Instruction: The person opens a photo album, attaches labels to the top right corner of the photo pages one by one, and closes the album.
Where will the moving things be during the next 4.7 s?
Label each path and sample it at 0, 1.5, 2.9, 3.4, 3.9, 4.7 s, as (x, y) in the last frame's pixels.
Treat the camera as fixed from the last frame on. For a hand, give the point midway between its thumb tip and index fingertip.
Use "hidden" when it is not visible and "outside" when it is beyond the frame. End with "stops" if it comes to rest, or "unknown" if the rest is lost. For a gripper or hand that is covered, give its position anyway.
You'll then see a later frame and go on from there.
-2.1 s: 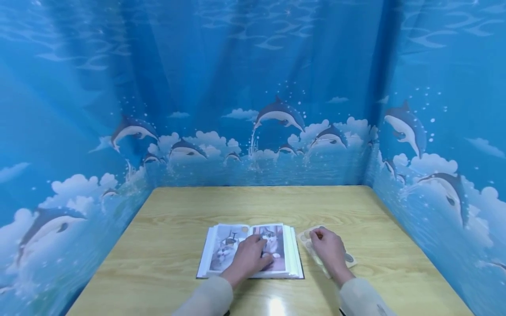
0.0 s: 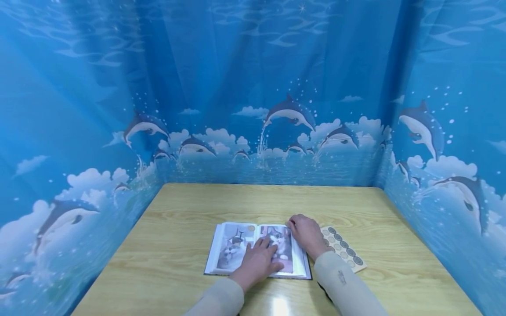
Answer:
right hand: (288, 223) (281, 236) stops

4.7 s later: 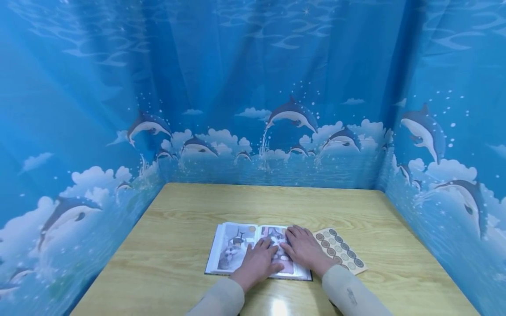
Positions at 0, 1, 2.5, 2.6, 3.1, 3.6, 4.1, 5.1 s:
right hand: (282, 238) (278, 237) (296, 243) stops

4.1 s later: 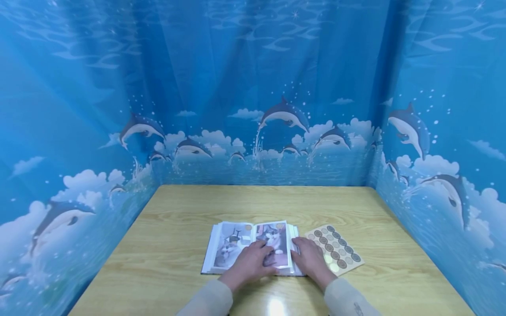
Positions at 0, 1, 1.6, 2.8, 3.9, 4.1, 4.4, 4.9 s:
left hand: (275, 261) (281, 260) (282, 257) (274, 251) (238, 242) (234, 243) (225, 249) (218, 256)

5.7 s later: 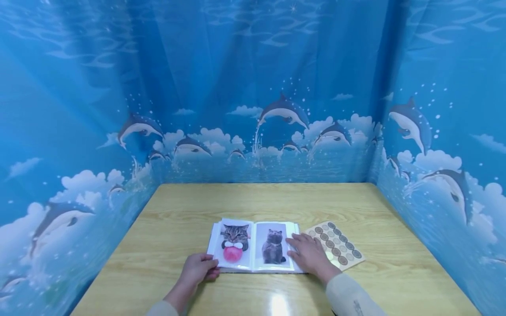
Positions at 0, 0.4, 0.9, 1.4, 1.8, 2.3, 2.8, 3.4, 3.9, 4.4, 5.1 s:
left hand: (214, 261) (213, 263) (213, 263) (212, 261) (225, 248) (244, 239) (262, 233) (285, 234) (303, 240) (313, 243) (311, 247)

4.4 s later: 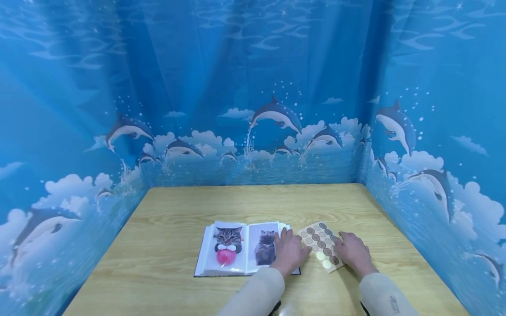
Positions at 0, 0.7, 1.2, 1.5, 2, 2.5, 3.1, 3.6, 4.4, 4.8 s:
sheet of round labels: (324, 246) (321, 246) (318, 243) (318, 240) (313, 234) (307, 234) (307, 237) (305, 239) (297, 229) (297, 228)
left hand: (305, 244) (304, 248) (307, 245) (306, 240) (302, 229) (295, 223) (299, 237) (300, 239) (296, 233) (296, 233)
right hand: (338, 236) (335, 236) (324, 235) (322, 234) (319, 230) (314, 229) (312, 229) (313, 230) (300, 232) (299, 234)

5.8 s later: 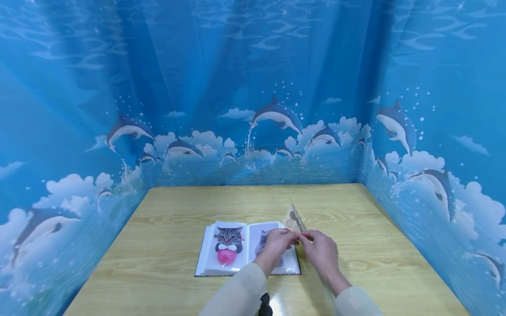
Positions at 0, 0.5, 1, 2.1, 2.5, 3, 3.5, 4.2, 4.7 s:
sheet of round labels: (298, 228) (298, 228) (299, 229) (313, 250) (315, 253) (319, 254) stops
round gold label: (302, 233) (303, 233) (305, 233) (317, 231) (314, 231) (303, 230) (291, 229) (282, 230) (277, 230)
left hand: (299, 234) (299, 234) (297, 233) (301, 247) (295, 238) (283, 237) (262, 239) (236, 250) (233, 253)
right hand: (300, 236) (301, 236) (303, 236) (319, 231) (316, 231) (305, 231) (295, 229) (285, 229) (280, 228)

